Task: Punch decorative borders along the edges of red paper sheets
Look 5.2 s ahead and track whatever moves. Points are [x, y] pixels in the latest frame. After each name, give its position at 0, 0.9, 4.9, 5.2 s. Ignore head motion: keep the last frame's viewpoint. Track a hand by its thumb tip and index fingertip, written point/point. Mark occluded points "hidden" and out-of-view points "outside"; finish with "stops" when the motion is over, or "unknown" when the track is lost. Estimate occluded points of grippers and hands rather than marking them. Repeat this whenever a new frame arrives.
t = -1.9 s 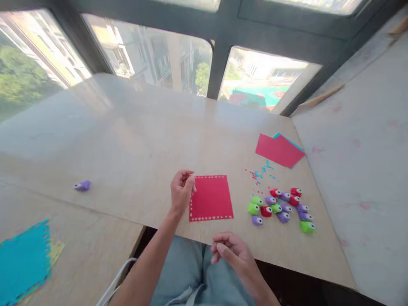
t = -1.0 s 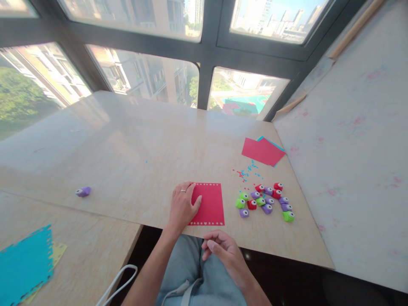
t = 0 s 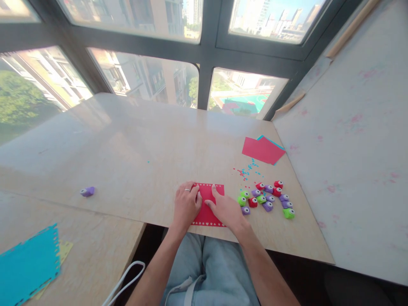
left hand: [198, 193]/[200, 190] [198, 193]/[200, 189] [199, 192]/[201, 189] [205, 199]/[206, 188]
right hand: [208, 201]/[213, 186] [224, 286]/[226, 299] outside/[265, 263] [271, 212]/[269, 199]

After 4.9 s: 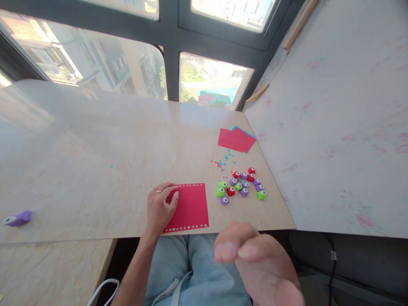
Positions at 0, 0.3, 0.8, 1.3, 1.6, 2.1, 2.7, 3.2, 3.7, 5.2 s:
red paper sheet with punched border: [186, 207] [187, 206] [190, 175] [197, 171] [193, 171] [192, 176] [194, 176] [195, 176] [194, 177] [193, 182]
green craft punch: [222, 184] [222, 184] [222, 184] [222, 184] [222, 184] [222, 184] [222, 184] [222, 184] [225, 179] [235, 172]
bunch of colorful craft punches: [240, 186] [240, 186] [240, 186] [240, 186] [240, 186] [240, 186] [240, 186] [240, 186] [243, 183] [253, 183]
left hand: [176, 192]/[178, 188] [184, 198]/[184, 187] [186, 169]/[183, 163] [209, 176]/[207, 167] [197, 182]/[192, 171] [191, 185]/[193, 177] [191, 184]/[193, 177] [192, 182]/[194, 176] [192, 183]/[193, 177] [191, 189]/[193, 183]
right hand: outside/[237, 266] [246, 199]/[243, 187] [250, 182]/[253, 171] [253, 183]/[253, 174] [253, 183]/[254, 174] [252, 184]/[253, 175] [257, 182]/[261, 176] [202, 206]/[195, 201] [212, 190]/[207, 182] [232, 185]/[228, 175]

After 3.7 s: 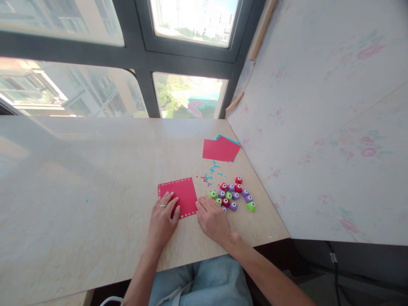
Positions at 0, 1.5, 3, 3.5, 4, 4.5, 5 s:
red paper sheet with punched border: [178, 199] [178, 206] [178, 209] [179, 211] stops
green craft punch: [212, 195] [221, 187] [219, 185] [207, 193] [203, 192] [200, 189] [200, 188]
left hand: [177, 206]/[179, 199] [176, 213]/[178, 205] [175, 202]/[176, 195] [187, 196]/[185, 191] [185, 197]/[182, 192] stops
right hand: [199, 211]/[193, 203] [218, 203]/[213, 193] [221, 185]/[218, 184] [203, 196]/[207, 197] [200, 196]/[199, 187] stops

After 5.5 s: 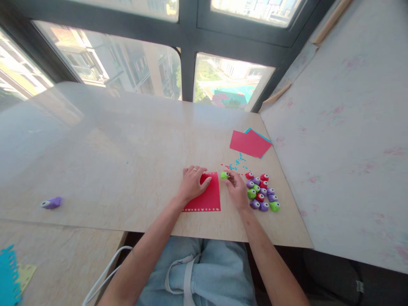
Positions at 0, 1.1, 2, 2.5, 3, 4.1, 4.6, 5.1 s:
right hand: [226, 180]/[224, 171] [224, 182]/[222, 174] [220, 181]/[215, 174] [219, 177]/[214, 170] [219, 178]/[217, 170] [223, 180]/[219, 174] [221, 179]/[217, 173] [221, 179]/[221, 172]

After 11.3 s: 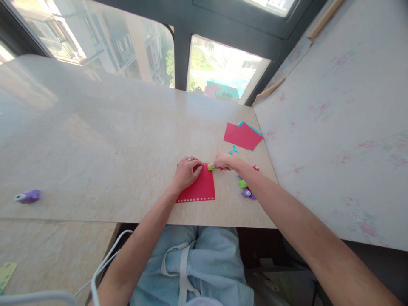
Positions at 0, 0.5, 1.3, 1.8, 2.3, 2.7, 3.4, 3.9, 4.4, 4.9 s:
green craft punch: [211, 167] [214, 166] [224, 178] [230, 203] [235, 206] [225, 199] [143, 167] [131, 167] stops
right hand: [209, 170]/[216, 170] [215, 160]/[219, 162] [225, 183]/[224, 179] [230, 208]/[231, 204] [234, 210]/[235, 208] [224, 204]/[225, 202] [144, 169]/[146, 169] [133, 170]/[137, 168] [155, 183]/[156, 184] [161, 204]/[161, 206]

